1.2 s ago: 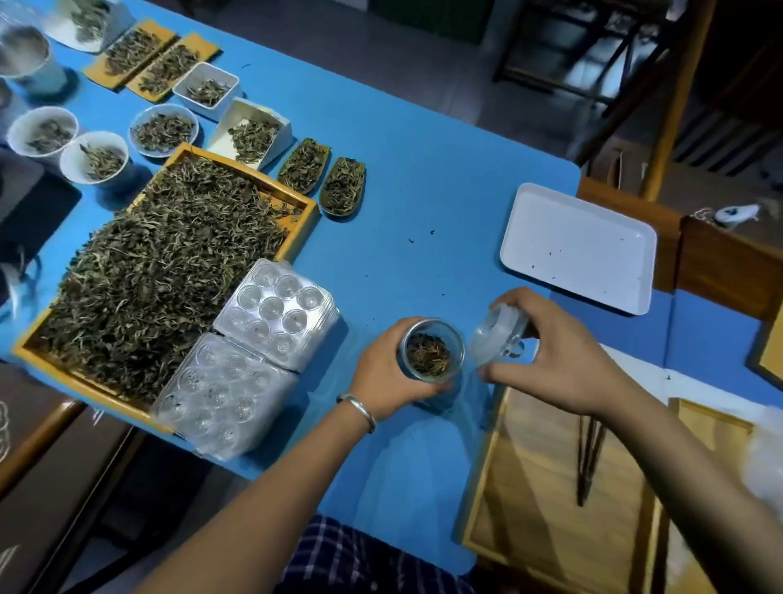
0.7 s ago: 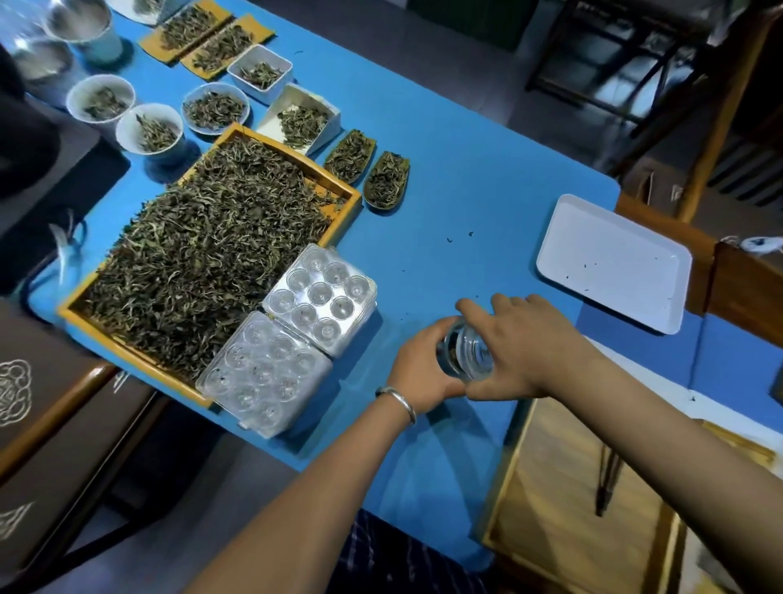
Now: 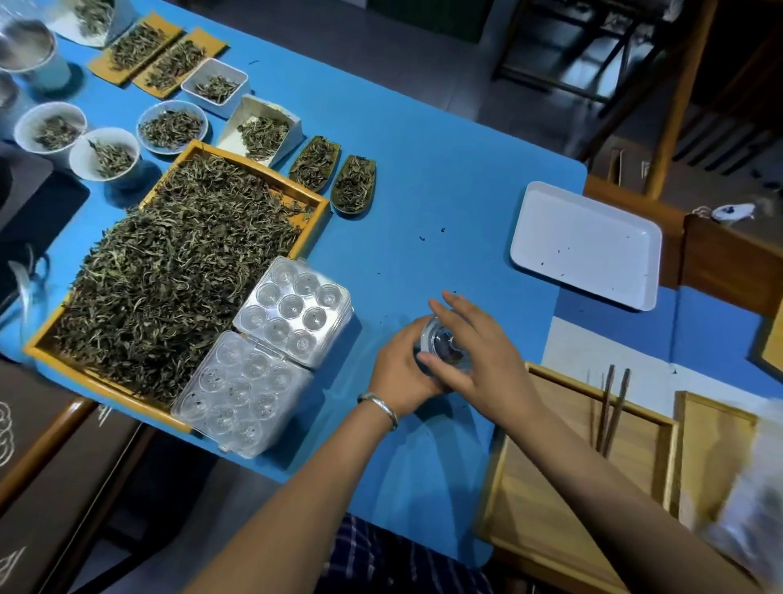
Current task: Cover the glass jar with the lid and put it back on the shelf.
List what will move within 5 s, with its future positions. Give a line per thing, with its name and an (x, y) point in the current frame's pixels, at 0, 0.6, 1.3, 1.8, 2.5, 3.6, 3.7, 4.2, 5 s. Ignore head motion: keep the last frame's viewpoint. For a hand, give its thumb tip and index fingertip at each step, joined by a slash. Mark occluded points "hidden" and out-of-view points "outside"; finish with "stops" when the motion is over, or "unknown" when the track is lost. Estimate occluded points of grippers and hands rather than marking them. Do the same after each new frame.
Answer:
glass lid with knob: (445, 342) (445, 343) (441, 316) hidden hidden hidden hidden hidden hidden
left hand: (463, 366)/(454, 326) (459, 372)/(447, 328) (448, 363)/(431, 291) unknown
right hand: (420, 353)/(432, 301) (420, 358)/(427, 307) (421, 371)/(430, 301) unknown

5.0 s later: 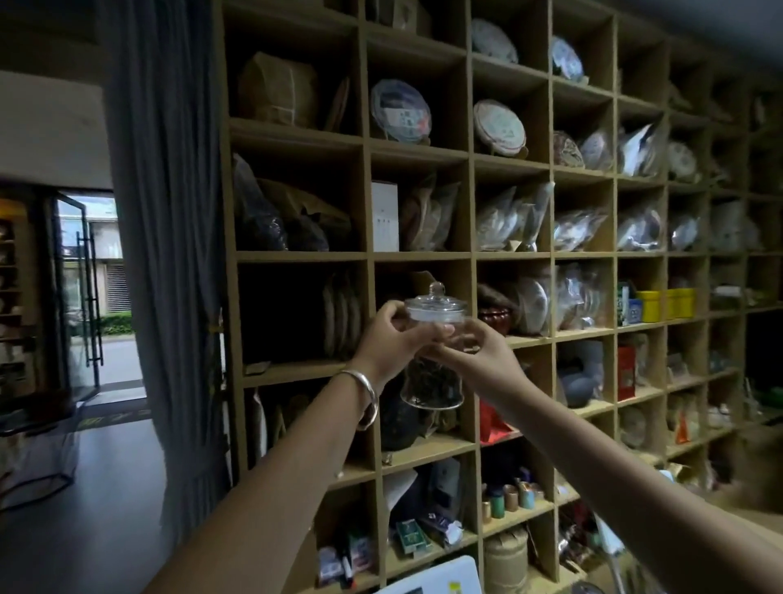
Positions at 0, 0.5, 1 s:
glass jar with tea leaves: (433, 363) (430, 316) (417, 330)
glass lid with knob: (436, 304) (428, 280) (415, 303)
left hand: (453, 331)/(424, 308) (444, 294)/(421, 284) (424, 314)/(410, 308)
right hand: (423, 348)/(436, 327) (423, 308)/(429, 294) (414, 325)/(415, 312)

